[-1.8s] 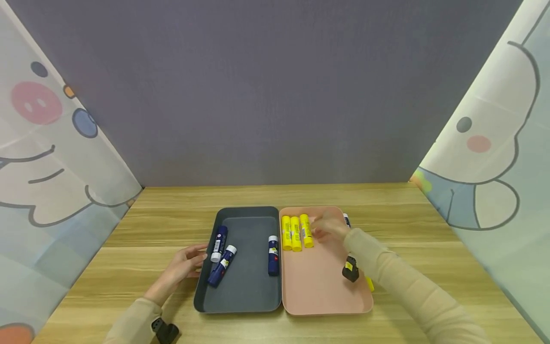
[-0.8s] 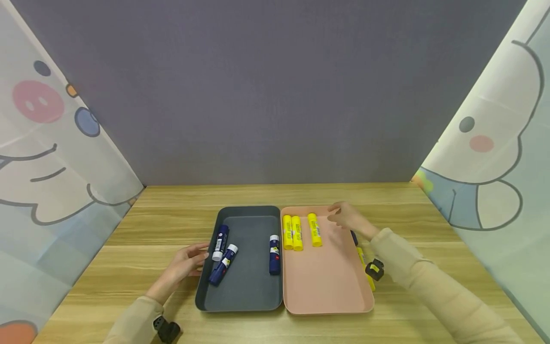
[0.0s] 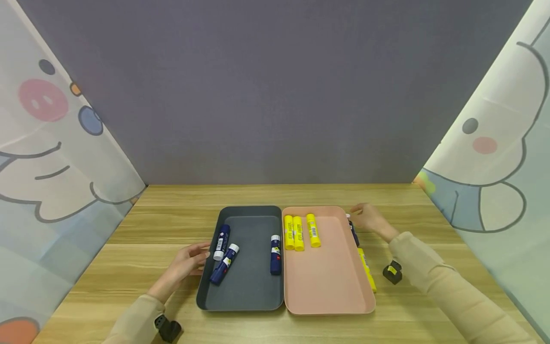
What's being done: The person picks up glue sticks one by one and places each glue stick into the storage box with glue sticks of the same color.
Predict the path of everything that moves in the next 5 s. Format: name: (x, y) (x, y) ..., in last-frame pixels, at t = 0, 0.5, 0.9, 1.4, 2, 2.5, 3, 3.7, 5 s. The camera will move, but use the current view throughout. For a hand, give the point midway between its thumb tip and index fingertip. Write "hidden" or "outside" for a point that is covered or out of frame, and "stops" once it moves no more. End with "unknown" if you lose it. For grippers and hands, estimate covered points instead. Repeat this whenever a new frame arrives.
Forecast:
dark blue glue stick: (353, 230) (353, 230) (353, 230) (354, 230) (355, 230) (355, 230) (355, 229) (356, 222) (327, 218)
right hand: (352, 217) (357, 223) (356, 227) (355, 230) (358, 232) (360, 232) (359, 229) (359, 223) (329, 218)

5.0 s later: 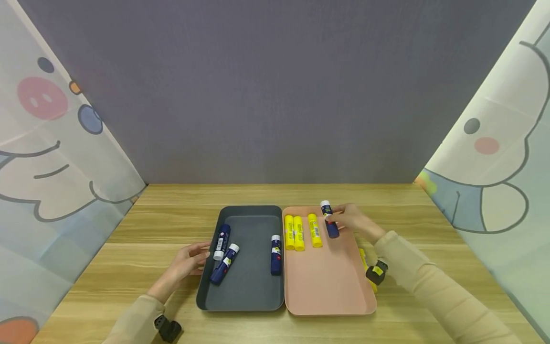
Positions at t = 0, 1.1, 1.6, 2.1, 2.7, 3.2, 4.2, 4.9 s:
dark blue glue stick: (330, 219) (291, 224) (278, 230) (267, 237) (260, 243) (256, 250) (243, 251) (243, 251)
right hand: (330, 218) (289, 226) (276, 230) (264, 239) (256, 246) (257, 247) (296, 231) (335, 232)

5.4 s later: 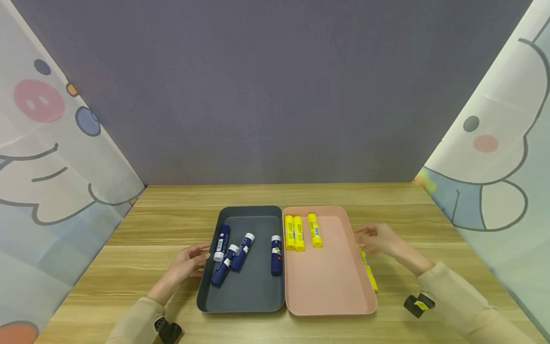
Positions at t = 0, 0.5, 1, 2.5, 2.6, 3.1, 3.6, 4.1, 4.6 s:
yellow glue stick: (369, 270) (369, 270) (369, 270) (369, 270) (370, 269) (373, 256) (361, 238) (344, 231) (333, 233)
right hand: (359, 240) (370, 250) (370, 258) (369, 263) (371, 262) (377, 248) (364, 230) (345, 224) (331, 227)

